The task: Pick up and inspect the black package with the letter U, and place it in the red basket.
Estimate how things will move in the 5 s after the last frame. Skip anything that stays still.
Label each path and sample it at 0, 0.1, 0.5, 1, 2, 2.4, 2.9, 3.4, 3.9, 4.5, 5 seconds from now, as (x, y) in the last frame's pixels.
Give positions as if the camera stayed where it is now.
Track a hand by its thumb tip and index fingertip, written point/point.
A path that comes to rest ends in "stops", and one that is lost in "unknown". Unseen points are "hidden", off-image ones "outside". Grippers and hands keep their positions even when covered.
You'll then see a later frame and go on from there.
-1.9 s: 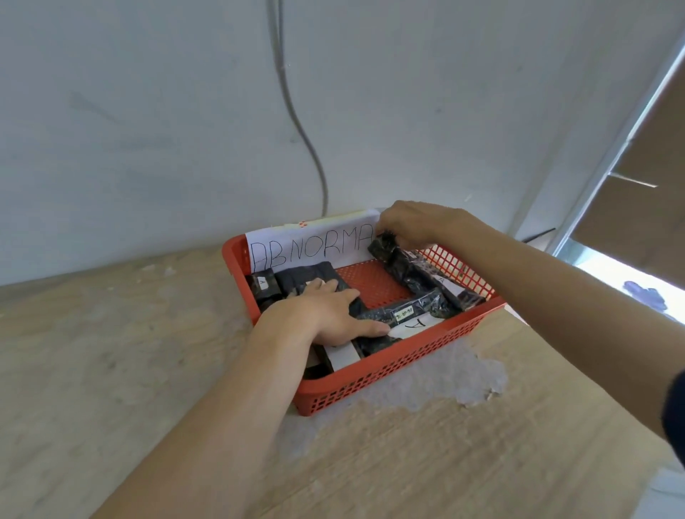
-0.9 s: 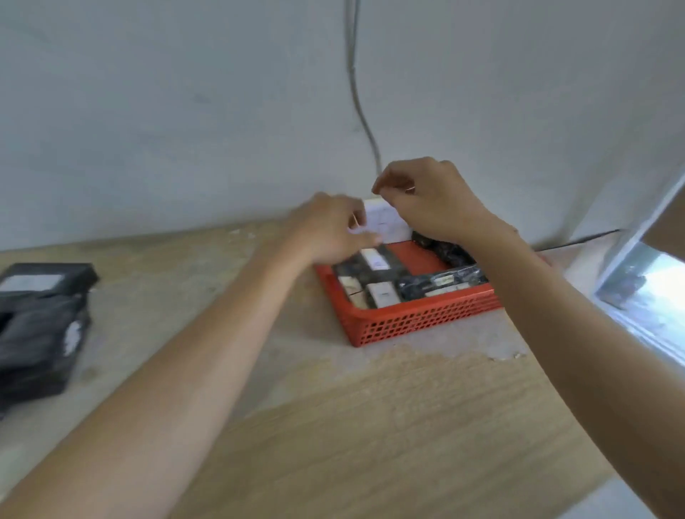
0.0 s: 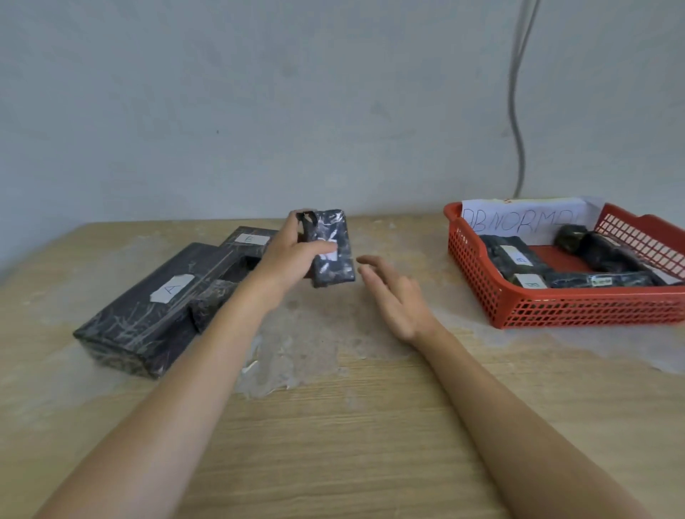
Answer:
oblong black wrapped package: (327, 247) (341, 255) (358, 279) (349, 274) (345, 268) (350, 272) stops
left hand: (335, 246)/(321, 218) (350, 255)/(330, 233) (344, 267)/(339, 250) (347, 263)/(340, 260) (344, 257)/(337, 252) (353, 267)/(341, 246) (345, 256)/(344, 260) (347, 262)/(346, 260) (343, 248)/(336, 240) (344, 264)/(339, 258) (340, 258)/(336, 256)
right hand: (364, 266)/(356, 261) (370, 259)/(358, 255) (376, 254)/(372, 251) (361, 264)/(366, 255) (365, 261)/(369, 241) (364, 257)/(363, 256) (356, 267)/(365, 248) (367, 262)/(363, 256) (363, 260)/(367, 243) (362, 270)/(369, 251) (354, 276)/(366, 247)

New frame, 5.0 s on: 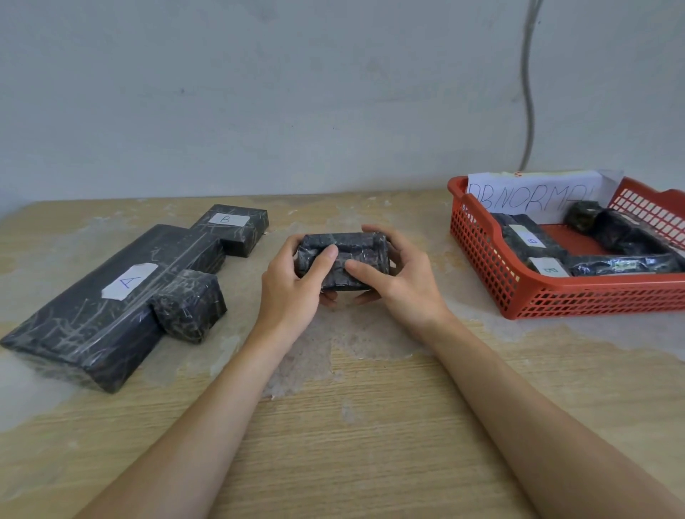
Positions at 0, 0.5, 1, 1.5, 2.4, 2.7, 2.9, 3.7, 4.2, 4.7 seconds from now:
oblong black wrapped package: (342, 261) (351, 259) (343, 259) (346, 258) (351, 256) (353, 249) (350, 241) (353, 259) stops
left hand: (333, 243)/(327, 239) (358, 261)/(335, 222) (326, 237)/(333, 244) (329, 240)/(332, 241) (325, 245)/(333, 257) (336, 242)/(336, 246) (332, 236)/(336, 228) (341, 270)/(348, 236) (335, 253)/(340, 241) (338, 263)/(340, 239)
right hand: (349, 263)/(362, 228) (375, 244)/(372, 231) (370, 240)/(365, 223) (358, 252)/(365, 228) (373, 242)/(368, 230) (376, 233)/(375, 228) (372, 236)/(384, 209) (363, 267)/(370, 228) (349, 271)/(351, 247) (354, 260)/(351, 244)

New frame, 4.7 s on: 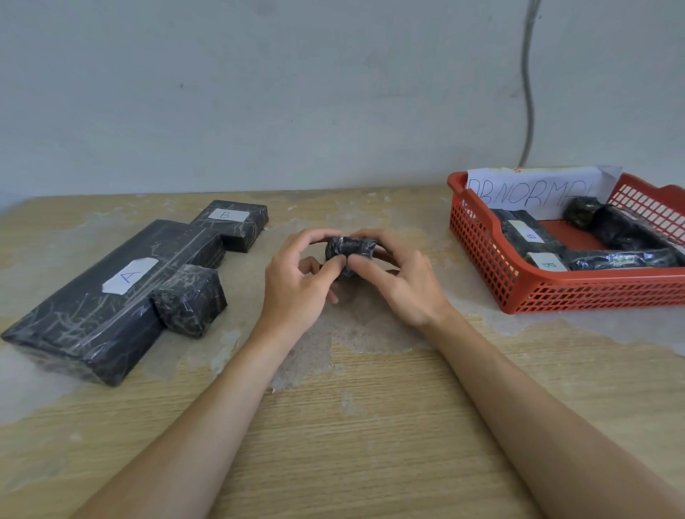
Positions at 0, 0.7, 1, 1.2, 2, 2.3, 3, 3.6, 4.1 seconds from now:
oblong black wrapped package: (350, 257) (348, 238) (344, 247) (355, 256) (349, 259) (348, 261) (337, 248) (435, 170) (616, 176)
left hand: (338, 258)/(340, 234) (339, 258)/(325, 216) (340, 254)/(328, 215) (355, 268)/(350, 229) (340, 247)/(342, 239) (336, 242)/(341, 242) (315, 230)/(325, 233) (391, 236)/(390, 219) (617, 260)/(557, 232)
right hand: (354, 255)/(351, 239) (368, 237)/(378, 204) (358, 260)/(358, 222) (369, 238)/(352, 235) (356, 248)/(342, 243) (363, 242)/(344, 247) (330, 275)/(339, 230) (426, 192)/(457, 166) (612, 186)/(641, 164)

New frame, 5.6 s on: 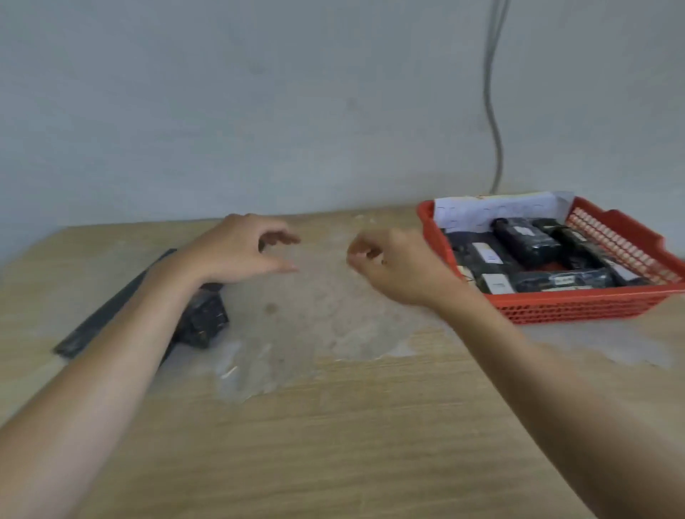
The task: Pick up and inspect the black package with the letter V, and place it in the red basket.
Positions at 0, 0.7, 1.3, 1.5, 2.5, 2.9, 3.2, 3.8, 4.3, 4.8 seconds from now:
small crinkled black package: (201, 319) (287, 275) (311, 280) (309, 283) (313, 283) (312, 285) (308, 287) (309, 286) (314, 279) (310, 278)
left hand: (302, 267)/(302, 242) (284, 300)/(282, 254) (296, 267)/(306, 266) (304, 276)/(304, 272) (308, 282)/(310, 274) (298, 269)/(306, 263) (299, 275)/(305, 267) (302, 279)/(305, 267) (312, 279)/(304, 255) (302, 276)/(300, 259)
right hand: (350, 257)/(349, 253) (320, 266)/(315, 266) (326, 270)/(322, 265) (321, 275)/(316, 268) (326, 271)/(320, 274) (323, 272)/(322, 265) (312, 283)/(318, 266) (316, 284)/(317, 266) (334, 264)/(326, 263) (313, 277)/(319, 265)

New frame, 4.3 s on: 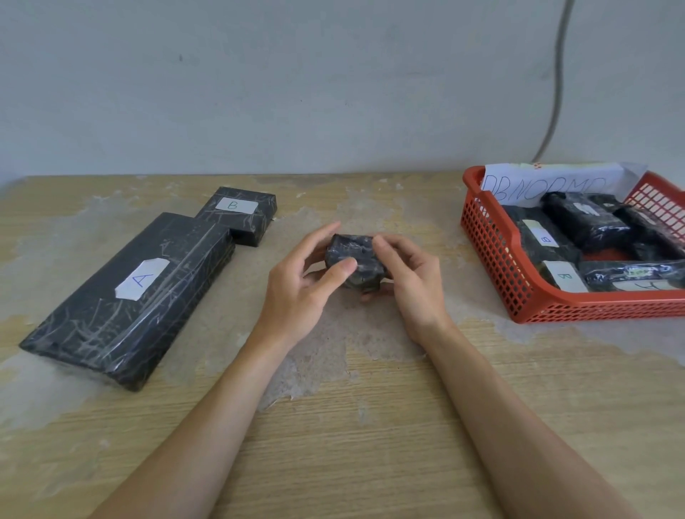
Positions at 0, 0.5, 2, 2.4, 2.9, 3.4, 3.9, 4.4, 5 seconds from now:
small crinkled black package: (356, 261) (351, 259) (355, 267) (350, 264) (349, 267) (352, 255) (346, 266) (340, 261) (348, 262)
left hand: (353, 261)/(341, 228) (339, 255)/(336, 234) (348, 253)/(347, 237) (342, 262)/(339, 241) (338, 255)/(338, 244) (339, 251)/(344, 235) (337, 251)/(334, 243) (331, 252)/(334, 243) (347, 286)/(338, 248)
right hand: (377, 242)/(366, 240) (354, 258)/(358, 242) (373, 249)/(366, 240) (361, 255)/(359, 238) (360, 262)/(361, 240) (369, 244)/(363, 238) (348, 267)/(352, 242) (349, 264)/(353, 250) (366, 248)/(357, 243)

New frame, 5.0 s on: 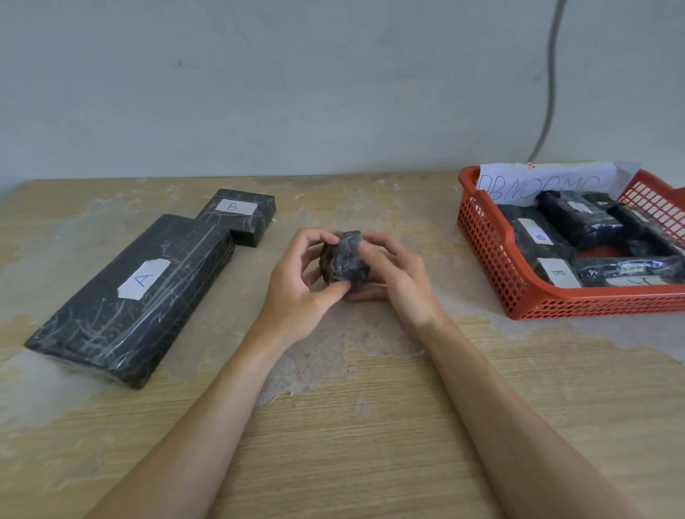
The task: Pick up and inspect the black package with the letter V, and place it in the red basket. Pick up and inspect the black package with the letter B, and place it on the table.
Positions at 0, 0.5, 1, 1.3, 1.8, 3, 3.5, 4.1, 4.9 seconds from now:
small crinkled black package: (345, 260) (352, 276) (346, 272) (351, 264) (463, 215) (616, 238) (625, 242) stops
black package labeled B: (238, 215) (238, 215) (238, 215) (238, 215) (238, 215) (238, 215) (238, 215) (296, 193) (344, 258)
left hand: (345, 284)/(336, 247) (342, 261)/(336, 260) (337, 268)/(327, 260) (341, 259)/(331, 243) (451, 231)/(440, 172) (619, 282)/(595, 211) (343, 178)/(339, 168) (315, 238)/(277, 160) (314, 226)/(332, 241)
right hand: (363, 247)/(355, 242) (354, 253)/(355, 248) (355, 259)/(349, 246) (367, 253)/(359, 232) (472, 240)/(492, 166) (622, 226)/(625, 240) (428, 232)/(424, 232) (331, 244)/(340, 226) (358, 231)/(363, 221)

